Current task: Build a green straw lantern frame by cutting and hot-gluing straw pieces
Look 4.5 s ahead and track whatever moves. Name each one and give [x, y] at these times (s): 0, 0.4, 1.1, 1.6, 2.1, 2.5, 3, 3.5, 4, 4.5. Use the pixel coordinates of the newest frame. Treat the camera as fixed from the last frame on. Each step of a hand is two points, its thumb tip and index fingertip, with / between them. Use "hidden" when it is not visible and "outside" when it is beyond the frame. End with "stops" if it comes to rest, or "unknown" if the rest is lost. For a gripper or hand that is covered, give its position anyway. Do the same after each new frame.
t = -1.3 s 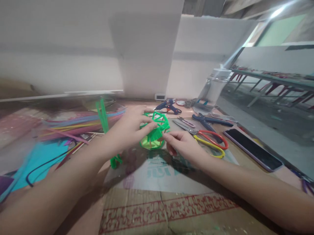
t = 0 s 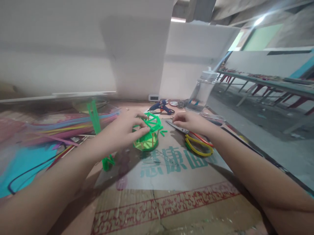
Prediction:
blue hot glue gun: [160, 106] [160, 106] [162, 105] [182, 100] [186, 108] [186, 109] [180, 119] [178, 128] stops
left hand: [151, 128]/[146, 134] [151, 129]/[147, 135] [150, 129]/[147, 134] [149, 130]/[147, 135] [137, 144]/[148, 113] [134, 138]/[154, 122] [147, 138]/[151, 119] [148, 129]/[144, 135] stops
right hand: [174, 123]/[173, 126] [179, 119]/[178, 119] [163, 113]/[164, 110] [174, 108]/[174, 107] [179, 117]/[180, 120] [179, 118]/[179, 120] [180, 129]/[180, 134] [175, 138]/[180, 138] [174, 141]/[174, 136] [173, 141]/[178, 138]

